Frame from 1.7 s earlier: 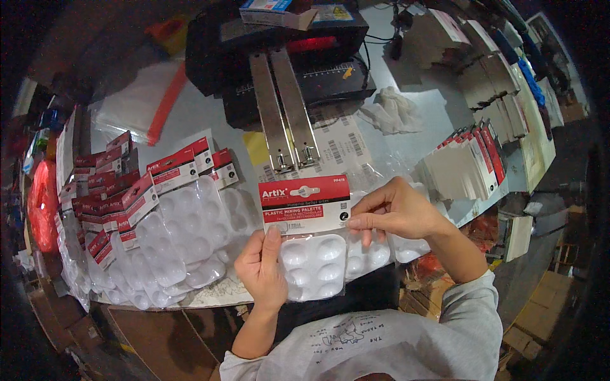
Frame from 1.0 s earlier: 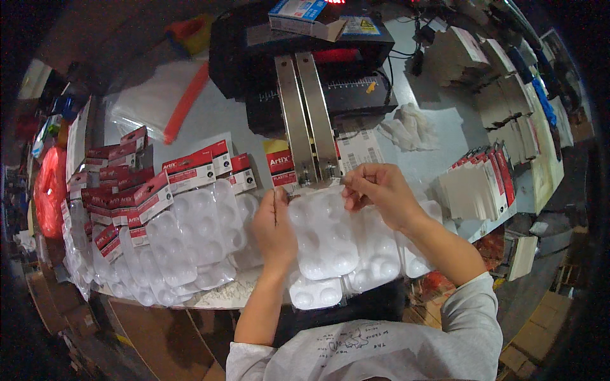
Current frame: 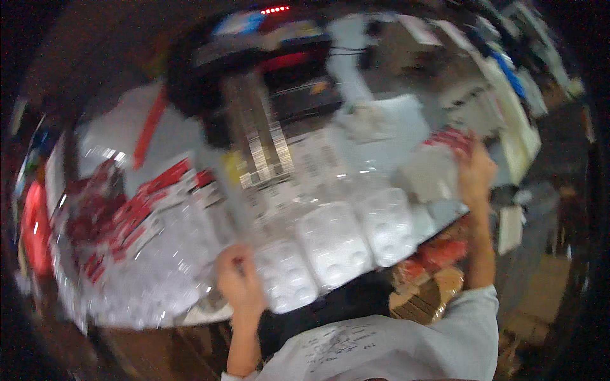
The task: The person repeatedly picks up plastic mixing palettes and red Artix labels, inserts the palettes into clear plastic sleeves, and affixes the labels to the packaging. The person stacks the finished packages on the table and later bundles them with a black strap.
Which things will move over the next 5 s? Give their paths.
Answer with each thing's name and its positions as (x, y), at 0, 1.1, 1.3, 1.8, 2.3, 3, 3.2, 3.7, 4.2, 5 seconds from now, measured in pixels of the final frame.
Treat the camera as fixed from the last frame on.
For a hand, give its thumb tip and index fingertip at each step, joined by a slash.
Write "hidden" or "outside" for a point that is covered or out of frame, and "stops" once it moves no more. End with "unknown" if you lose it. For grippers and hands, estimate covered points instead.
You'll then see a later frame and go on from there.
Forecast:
white palette in clear sleeve: (284, 275) (325, 295) (312, 299) (309, 285) (295, 284) (285, 252) (180, 281) (180, 268) stops
red Artix label: (459, 143) (357, 229) (330, 232) (317, 230) (283, 218) (261, 182) (149, 221) stops
white palette in clear sleeve: hidden hidden hidden hidden hidden hidden (285, 271) (287, 271) (317, 268) (306, 281)
red Artix label: hidden hidden hidden hidden hidden hidden hidden (462, 147) (388, 214) (313, 226)
left hand: (248, 253)/(242, 256) (307, 262)/(313, 252) (298, 260)/(303, 257) (288, 252)/(292, 251) (251, 249)/(261, 247) (231, 220)/(237, 226) (138, 255)/(135, 248) (307, 219)/(290, 219) (293, 264)/(283, 262) (288, 254)/(289, 251)
right hand: (453, 148)/(470, 129) (351, 226)/(356, 208) (314, 230)/(319, 219) (306, 233)/(315, 215) (330, 233)/(330, 241) (352, 167)/(349, 176) (486, 130)/(488, 115) (454, 160)/(465, 132) (375, 240)/(374, 184) (309, 240)/(308, 214)

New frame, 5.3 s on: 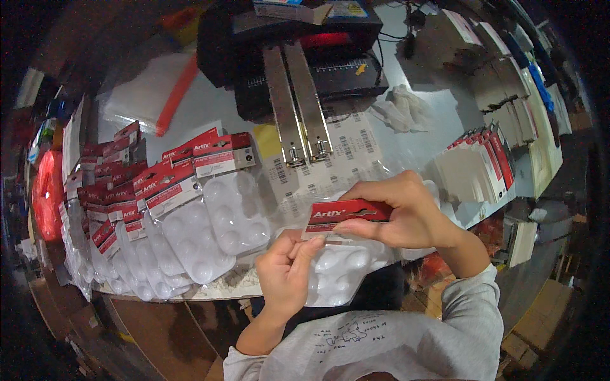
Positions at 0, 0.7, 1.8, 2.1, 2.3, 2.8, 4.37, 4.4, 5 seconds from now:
white palette in clear sleeve: (335, 271) (317, 264) (317, 271) (317, 222) (316, 219) (241, 213) (204, 235) stops
red Artix label: (347, 218) (306, 198) (308, 212) (288, 150) (288, 150) (223, 157) (191, 179) stops
white palette in clear sleeve: hidden hidden hidden hidden hidden hidden (328, 349) (327, 351) (333, 332)
red Artix label: hidden hidden hidden hidden hidden hidden (333, 329) (335, 331) (342, 300)
left hand: (316, 238)/(316, 235) (273, 225)/(284, 226) (274, 235)/(285, 239) (268, 176)/(276, 183) (272, 179)/(277, 185) (239, 192)/(215, 166) (322, 343)/(323, 323) (320, 345)/(323, 326) (306, 321)/(301, 307)
right hand: (345, 232)/(344, 205) (357, 224)/(354, 225) (355, 232)/(356, 237) (346, 163)/(339, 169) (343, 158)/(339, 171) (388, 173)/(387, 190) (327, 339)/(327, 329) (325, 345)/(327, 334) (337, 321)/(337, 305)

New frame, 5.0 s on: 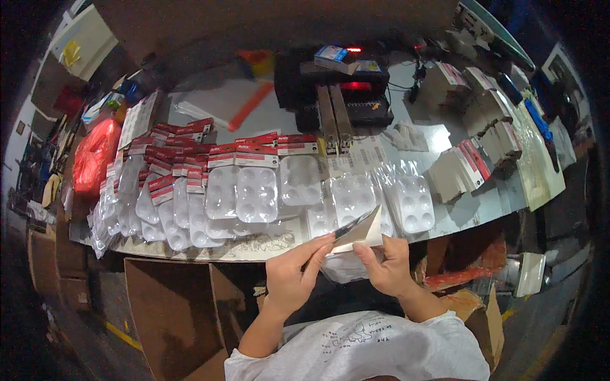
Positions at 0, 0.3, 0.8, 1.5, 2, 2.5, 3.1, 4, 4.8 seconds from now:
white palette in clear sleeve: (347, 265) (343, 270) (349, 256) (343, 265) (350, 257) (377, 260) (366, 240) (397, 247) (468, 235)
red Artix label: (356, 231) (360, 244) (353, 224) (341, 228) (359, 233) (376, 225) (382, 207) (404, 205) (481, 207)
left hand: (326, 250)/(325, 235) (325, 246)/(326, 242) (331, 244)/(321, 219) (326, 232)/(330, 228) (343, 225)/(335, 207) (357, 252)/(369, 232) (364, 215)/(361, 206) (379, 230)/(383, 225) (455, 241)/(471, 230)
right hand: (351, 250)/(351, 243) (339, 262)/(339, 247) (348, 250)/(358, 239) (356, 249)/(353, 228) (369, 237)/(367, 236) (389, 221)/(383, 218) (395, 209)/(386, 213) (415, 217)/(421, 216) (494, 214)/(492, 211)

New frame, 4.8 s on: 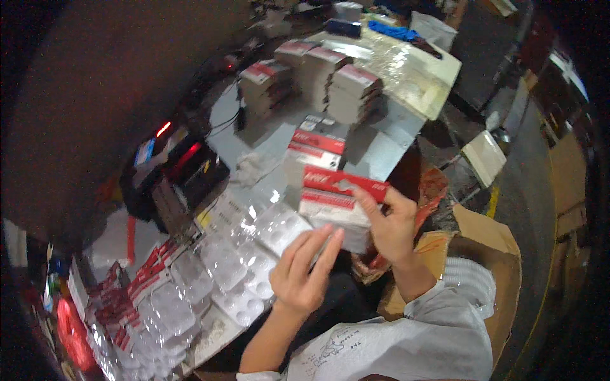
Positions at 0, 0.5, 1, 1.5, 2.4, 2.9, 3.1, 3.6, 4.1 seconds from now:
white palette in clear sleeve: (345, 236) (290, 303) (248, 281) (262, 274) (272, 283) (275, 287) (282, 287) (281, 293) (282, 260)
red Artix label: (341, 196) (271, 247) (249, 237) (252, 237) (256, 248) (251, 237) (252, 240) (247, 245) (269, 216)
left hand: (332, 253)/(337, 236) (281, 281)/(285, 260) (258, 261)/(248, 257) (269, 271)/(268, 262) (261, 269)/(261, 261) (254, 263)/(254, 259) (261, 263)/(266, 254) (260, 266)/(262, 257) (278, 273)/(275, 270)
right hand: (360, 192)/(360, 187) (293, 238)/(298, 248) (272, 244)/(279, 250) (275, 245)/(283, 248) (278, 246)/(280, 237) (276, 245)/(268, 240) (278, 249)/(283, 249) (273, 254)/(282, 259) (294, 223)/(301, 226)

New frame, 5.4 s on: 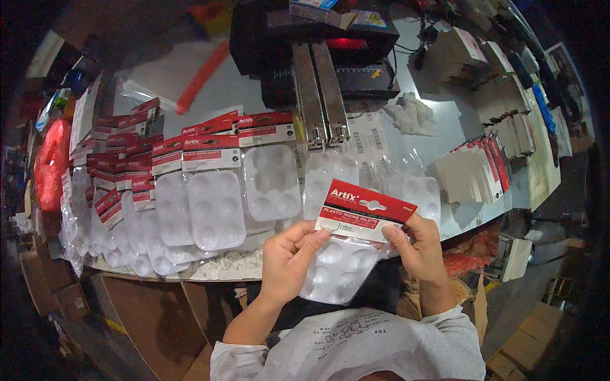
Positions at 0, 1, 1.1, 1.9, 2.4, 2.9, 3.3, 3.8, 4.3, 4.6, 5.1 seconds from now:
white palette in clear sleeve: (340, 270) (329, 254) (327, 253) (327, 213) (316, 219) (197, 222) stops
red Artix label: (364, 213) (328, 196) (328, 197) (315, 159) (311, 161) (180, 166) stops
white palette in clear sleeve: hidden hidden hidden hidden hidden (330, 238) (360, 224) (355, 257) (348, 274) (350, 264) (354, 263)
red Artix label: hidden hidden hidden hidden hidden hidden hidden (494, 153) (499, 151) (501, 156) (513, 164)
left hand: (324, 232)/(329, 222) (294, 216)/(299, 216) (293, 215)/(297, 216) (285, 176)/(295, 186) (271, 182)/(274, 183) (334, 214)/(326, 194) (334, 201)/(337, 193) (334, 210)/(354, 214) (339, 227)/(352, 218) stops
right hand: (385, 229)/(380, 211) (375, 220)/(371, 219) (375, 223)/(368, 222) (356, 164)/(354, 173) (374, 159)/(367, 163) (412, 191)/(444, 167) (473, 183)/(499, 157) (477, 162)/(501, 138) (485, 154)/(500, 143) (487, 153)/(504, 146) (504, 156)/(515, 150)

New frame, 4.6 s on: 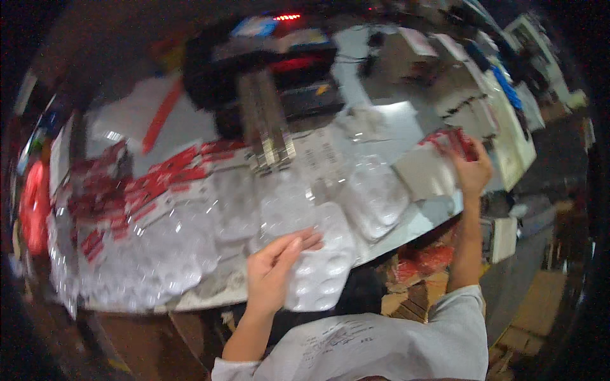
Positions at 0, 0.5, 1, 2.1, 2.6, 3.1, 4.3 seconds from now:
white palette in clear sleeve: (316, 276) (320, 274) (314, 278) (314, 272) (313, 272) (315, 266) (286, 221)
red Artix label: (459, 145) (476, 148) (333, 216) (337, 244) (331, 232) (320, 224) (263, 162)
left hand: (298, 243)/(308, 234) (300, 240)/(309, 232) (299, 250)/(309, 245) (304, 251)/(307, 243) (297, 249)/(298, 245) (287, 243)/(290, 245) (244, 185)/(251, 195)
right hand: (444, 145)/(462, 134) (462, 145)/(473, 136) (322, 225)/(326, 207) (328, 232)/(323, 219) (332, 230)/(333, 217) (330, 215)/(327, 196) (304, 173)/(299, 181)

